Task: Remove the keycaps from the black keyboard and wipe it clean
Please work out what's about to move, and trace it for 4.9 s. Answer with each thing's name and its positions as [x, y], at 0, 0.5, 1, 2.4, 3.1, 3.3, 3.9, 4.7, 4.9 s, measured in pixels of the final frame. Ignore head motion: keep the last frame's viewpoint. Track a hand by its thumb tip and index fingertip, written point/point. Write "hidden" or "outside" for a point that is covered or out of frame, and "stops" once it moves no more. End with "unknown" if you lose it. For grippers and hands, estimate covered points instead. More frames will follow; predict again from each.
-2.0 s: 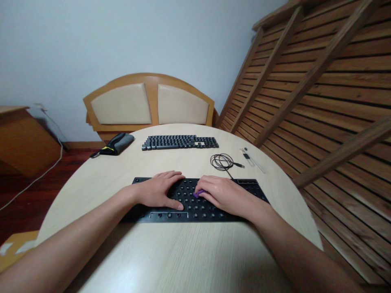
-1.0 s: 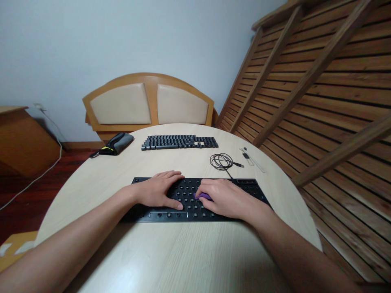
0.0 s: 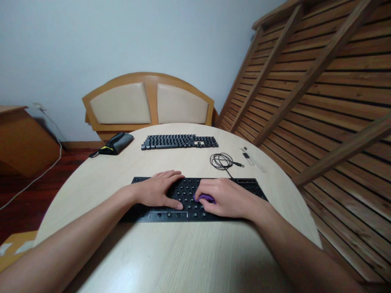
purple cleaning cloth: [206, 198] [206, 201] [210, 196] [208, 202] [205, 204] [206, 205] [209, 201] [218, 189] [215, 190]
right hand: [204, 201]/[197, 202] [203, 206]/[196, 208] [207, 198]/[202, 200] [208, 206]/[202, 209] [204, 205]/[202, 208] [204, 206]/[200, 209] [200, 204]/[198, 199] [217, 182]/[205, 184] [213, 199]/[204, 188]

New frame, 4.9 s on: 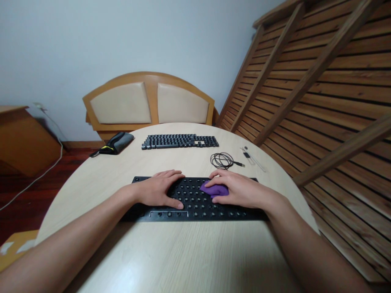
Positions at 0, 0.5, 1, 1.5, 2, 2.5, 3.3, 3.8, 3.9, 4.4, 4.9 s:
purple cleaning cloth: [215, 190] [214, 189] [195, 191] [194, 177] [194, 189] [198, 188] [200, 189] [195, 199] [197, 205] [198, 212] [200, 211]
right hand: [214, 199]/[204, 188] [211, 187]/[202, 188] [196, 192]/[191, 190] [188, 176]/[184, 177] [188, 190]/[186, 192] [192, 187]/[189, 187] [195, 188]/[190, 188] [194, 204]/[189, 205] [196, 208]/[192, 209] [201, 216]/[192, 220] [196, 215]/[187, 218]

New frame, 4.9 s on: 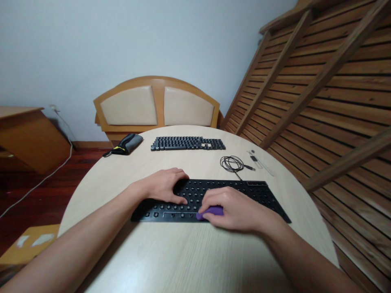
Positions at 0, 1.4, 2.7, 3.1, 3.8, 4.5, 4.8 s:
purple cleaning cloth: [211, 212] [200, 186] [208, 208] [210, 213] hidden hidden hidden
left hand: [187, 203]/[190, 180] [200, 167]/[199, 173] [209, 213]/[206, 213] [209, 209]/[209, 211] [195, 213]/[198, 218] [202, 213]/[209, 216] [204, 212]/[208, 213]
right hand: [207, 216]/[199, 218] [205, 181]/[202, 184] [219, 226]/[206, 181] unknown

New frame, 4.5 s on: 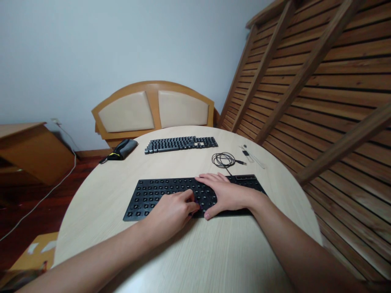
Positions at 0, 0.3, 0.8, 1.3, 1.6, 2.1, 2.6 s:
purple cleaning cloth: hidden hidden [203, 203] [202, 202] [199, 203] [189, 205] hidden
left hand: [191, 209]/[198, 212] [193, 208]/[198, 209] [199, 210]/[204, 212] [198, 209]/[203, 211] [190, 210]/[197, 210] [179, 211]/[186, 213] [152, 209]/[156, 215]

